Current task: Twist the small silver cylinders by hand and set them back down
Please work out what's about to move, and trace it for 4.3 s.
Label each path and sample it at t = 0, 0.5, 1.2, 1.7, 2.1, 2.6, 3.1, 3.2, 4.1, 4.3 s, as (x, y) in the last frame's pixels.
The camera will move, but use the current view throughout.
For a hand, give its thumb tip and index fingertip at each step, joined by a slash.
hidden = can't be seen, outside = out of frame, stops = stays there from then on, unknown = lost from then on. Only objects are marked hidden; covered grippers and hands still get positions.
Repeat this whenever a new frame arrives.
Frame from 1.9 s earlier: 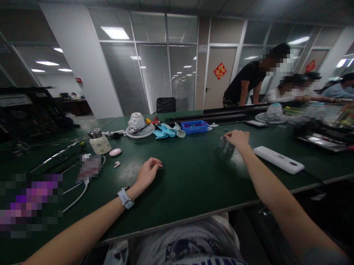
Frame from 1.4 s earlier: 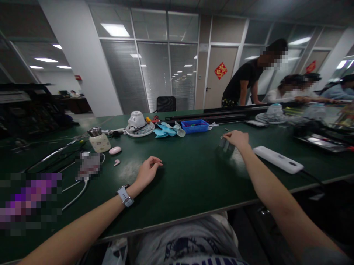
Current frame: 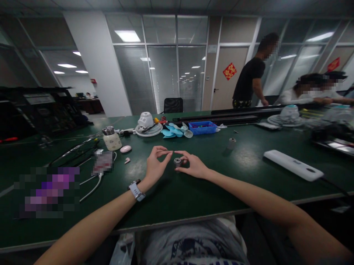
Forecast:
larger silver cylinder: (178, 163) (184, 159) (243, 149) stops
tiny metal screw: (173, 152) (173, 163) (174, 167) (174, 167) (192, 153) (248, 142) (244, 142) (244, 142) hidden hidden
left hand: (172, 155)/(166, 151) (173, 164)/(171, 157) (169, 162)/(169, 160) (165, 160)/(167, 160) (166, 160)/(167, 160) stops
right hand: (177, 171)/(175, 152) (183, 166)/(181, 156) (241, 149)/(243, 144) (183, 163)/(181, 157) (195, 152)/(194, 151) (247, 141)/(249, 140) (242, 144)/(245, 141) (242, 144)/(245, 141) (229, 143)/(233, 141) (230, 142)/(233, 141)

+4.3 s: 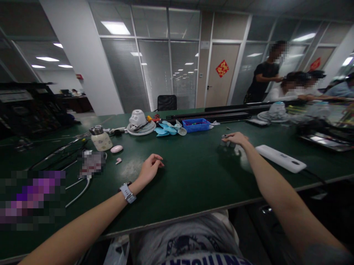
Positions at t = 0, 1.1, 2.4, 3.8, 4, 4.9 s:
smaller silver cylinder: (224, 140) (173, 161) (222, 138) stops
tiny metal screw: hidden (174, 158) (168, 167) (224, 131) (225, 133) hidden
left hand: (161, 161)/(162, 159) (174, 160)/(169, 151) (164, 158)/(163, 159) (157, 161)/(160, 165) stops
right hand: (223, 139)/(225, 137) (171, 172)/(175, 163) (219, 137)/(226, 136) (226, 129)/(226, 130) (227, 132)/(227, 133) (231, 143)/(233, 138)

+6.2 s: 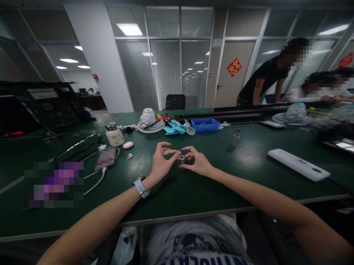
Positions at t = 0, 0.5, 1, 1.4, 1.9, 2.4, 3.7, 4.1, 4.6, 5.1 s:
larger silver cylinder: (181, 160) (192, 153) (246, 145) stops
smaller silver cylinder: (236, 140) (236, 140) (236, 140) (236, 140) (236, 140) (236, 140) (237, 140) (200, 148) (183, 159) (183, 160)
tiny metal screw: (180, 152) (177, 159) (178, 164) (178, 164) (188, 157) (248, 136) hidden hidden hidden hidden
tiny metal screw: hidden hidden hidden hidden hidden hidden hidden hidden (183, 156) (179, 163)
left hand: (179, 154)/(170, 146) (176, 158)/(174, 154) (172, 155)/(168, 166) (168, 155)/(173, 163) (170, 154)/(169, 164) (170, 155)/(169, 164) (171, 155)/(170, 165) (177, 157)/(177, 153) (181, 156)/(178, 148) (178, 163)/(175, 153)
right hand: (181, 168)/(182, 151) (191, 158)/(189, 149) (243, 145)/(245, 140) (199, 150)/(195, 144) (193, 156)/(189, 155) (248, 137)/(250, 134) (232, 138)/(237, 136) (199, 150)/(197, 145) (182, 167)/(179, 152) (183, 167)/(180, 157)

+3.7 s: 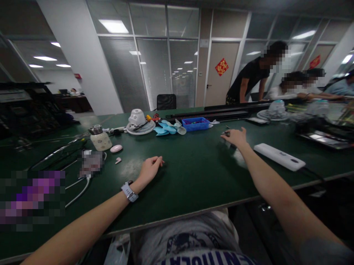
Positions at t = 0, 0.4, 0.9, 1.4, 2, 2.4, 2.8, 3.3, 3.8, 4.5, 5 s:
larger silver cylinder: (234, 142) (234, 142) (234, 142) (234, 142) (234, 142) (234, 142) (234, 142) (234, 142) hidden hidden (174, 159)
smaller silver cylinder: (226, 138) (190, 147) (172, 160) (173, 160) (226, 136) stops
tiny metal screw: hidden hidden (173, 157) (170, 163) (169, 165) (169, 165) (181, 151) (196, 135) (226, 131) stops
left hand: (162, 156)/(161, 167) (167, 158)/(168, 154) (172, 157)/(168, 149) (169, 164)/(166, 154) (161, 160)/(164, 157) (160, 160)/(163, 157) (156, 162)/(160, 160) (155, 163)/(160, 161) (156, 164)/(160, 162) (157, 163)/(161, 163) (171, 159)/(168, 149)
right hand: (221, 136)/(226, 133) (190, 150)/(188, 145) (173, 167)/(170, 152) (174, 167)/(171, 157) (222, 137)/(226, 135) (222, 133)/(230, 129) (172, 167)/(167, 161) (200, 137)/(197, 134) (227, 132)/(226, 129) (223, 143)/(225, 140) (173, 167)/(169, 149)

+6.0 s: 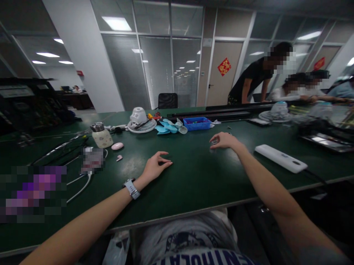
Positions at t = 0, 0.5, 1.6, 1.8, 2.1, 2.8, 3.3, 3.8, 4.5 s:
larger silver cylinder: (213, 144) (236, 141) stops
smaller silver cylinder: (228, 138) (228, 138) (228, 138) (228, 138) (228, 138) (228, 138) (228, 137) (175, 157) (174, 159)
tiny metal screw: (172, 162) (170, 162) (180, 158) (209, 132) (236, 133) hidden hidden hidden hidden
left hand: (171, 163)/(168, 154) (165, 156)/(164, 156) (157, 155)/(161, 157) (157, 155)/(161, 157) (158, 156)/(161, 159) (159, 156)/(162, 160) (159, 156)/(163, 159) (171, 157)/(168, 148) (174, 155)/(170, 144)
right hand: (212, 148)/(211, 143) (232, 143)/(236, 138) (182, 157)/(180, 157) (211, 132)/(211, 132) (238, 134)/(242, 135) (233, 142)/(233, 133) (223, 135)/(227, 134) (175, 162)/(172, 153) (172, 165)/(170, 151)

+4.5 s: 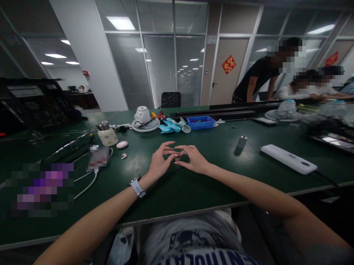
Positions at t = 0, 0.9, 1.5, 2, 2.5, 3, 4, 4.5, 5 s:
larger silver cylinder: (242, 142) (242, 142) (242, 142) (242, 142) (242, 142) (242, 142) (242, 142) (176, 169) (177, 162)
smaller silver cylinder: (178, 158) (211, 138) (222, 137) (232, 137) stops
tiny metal screw: (179, 155) (173, 161) (173, 161) (205, 143) (231, 128) (231, 130) hidden hidden hidden
left hand: (177, 154)/(174, 143) (164, 155)/(168, 151) (163, 159)/(167, 154) (162, 160)/(166, 154) (162, 160)/(166, 155) (163, 161)/(167, 155) (174, 155)/(171, 146) (175, 159)/(177, 159) (173, 169)/(179, 158)
right hand: (176, 164)/(174, 150) (207, 139)/(207, 136) (221, 130)/(229, 127) (176, 166)/(173, 164) (233, 125)/(233, 128) (233, 130)/(234, 131) (180, 157)/(173, 150) (175, 176)/(168, 155) (181, 167)/(173, 155)

